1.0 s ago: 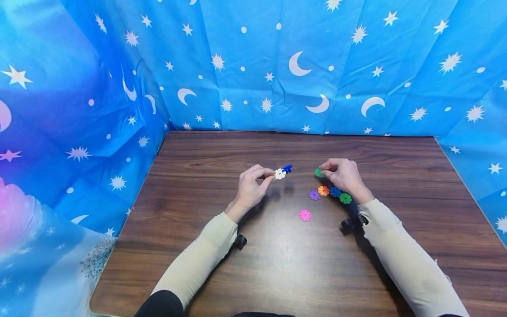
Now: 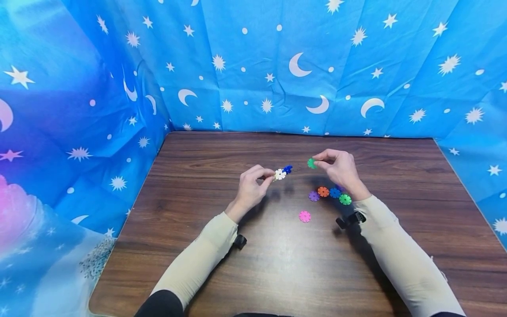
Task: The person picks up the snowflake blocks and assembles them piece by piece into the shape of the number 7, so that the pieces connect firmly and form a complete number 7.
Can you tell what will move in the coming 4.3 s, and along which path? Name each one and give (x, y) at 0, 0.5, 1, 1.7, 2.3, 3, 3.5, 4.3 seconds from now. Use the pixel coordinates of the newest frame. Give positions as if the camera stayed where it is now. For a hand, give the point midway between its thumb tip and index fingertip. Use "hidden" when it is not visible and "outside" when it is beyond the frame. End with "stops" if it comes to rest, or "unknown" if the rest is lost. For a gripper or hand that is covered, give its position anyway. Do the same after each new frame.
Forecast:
green snowflake block: (311, 163) (307, 163) (305, 164) stops
right hand: (317, 161) (312, 160) (311, 161) stops

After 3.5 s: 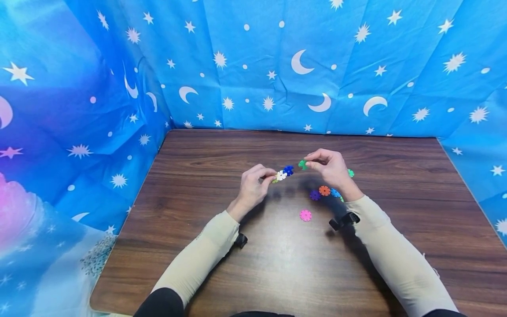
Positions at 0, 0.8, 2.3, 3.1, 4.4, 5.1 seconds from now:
light green snowflake block: (351, 173) hidden hidden hidden (346, 172) (326, 166)
right hand: (308, 161) (311, 162) (327, 159) (345, 166) (350, 169) (331, 162)

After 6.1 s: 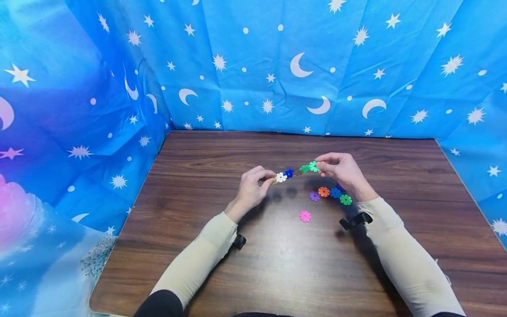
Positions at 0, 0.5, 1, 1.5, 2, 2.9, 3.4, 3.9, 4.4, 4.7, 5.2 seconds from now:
light green snowflake block: (314, 166) (312, 167) (312, 166) (310, 166) (308, 164) (306, 169) (306, 171) (306, 169) (307, 168) (306, 167) (304, 171)

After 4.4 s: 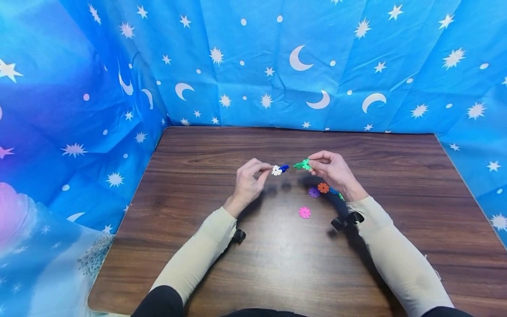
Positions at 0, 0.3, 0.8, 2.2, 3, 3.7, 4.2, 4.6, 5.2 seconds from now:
white, blue, yellow and brown snowflake block chain: (280, 170) (279, 168) (278, 168) (277, 178) (273, 177) (273, 176) (272, 183) (269, 191) (269, 194)
green snowflake block: (298, 166) (298, 164) (297, 166) (295, 175) (277, 156) (270, 156) (272, 163) (268, 171) (269, 176)
light green snowflake block: (307, 165) (306, 163) (304, 168) (304, 174) (280, 146) (270, 145) (272, 152) (268, 160) (271, 166)
orange snowflake block: (323, 188) (323, 188) (323, 188) (323, 188) (323, 188) (323, 188) (322, 186) (322, 186) (310, 175)
right hand: (312, 161) (313, 160) (320, 159) (329, 161) (329, 162) (325, 181) (324, 186) (324, 184) (313, 171)

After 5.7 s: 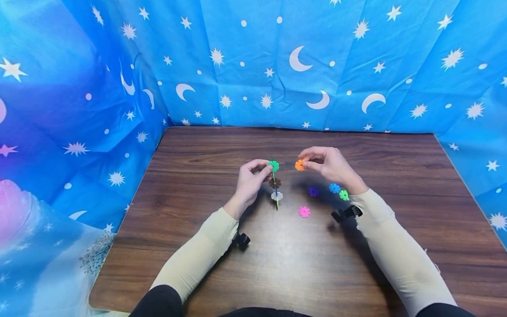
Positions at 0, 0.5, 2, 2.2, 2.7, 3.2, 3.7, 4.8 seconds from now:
white, blue, yellow and brown snowflake block chain: (276, 193) (280, 193) (279, 197) (279, 197) (280, 199) (280, 201) stops
green snowflake block: (274, 175) (276, 176) (279, 179) (279, 179) (280, 180) (280, 182) stops
light green snowflake block: (273, 166) (276, 167) (281, 169) (280, 169) (281, 170) (282, 172) stops
orange snowflake block: (300, 165) (294, 161) (281, 158) (282, 158) (281, 159) (281, 161) stops
right hand: (304, 161) (300, 157) (287, 153) (287, 153) (286, 155) (286, 157) (287, 159) (287, 161)

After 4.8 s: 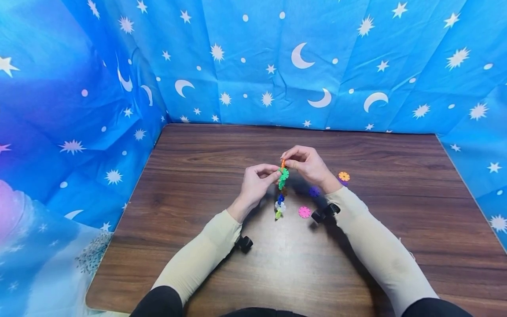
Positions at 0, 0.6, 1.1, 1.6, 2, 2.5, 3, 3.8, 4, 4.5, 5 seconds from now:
right hand: (288, 161) (291, 162) (293, 164) (301, 167) (306, 172) (311, 181) (314, 186) (311, 189) (306, 189) (293, 188) (285, 190)

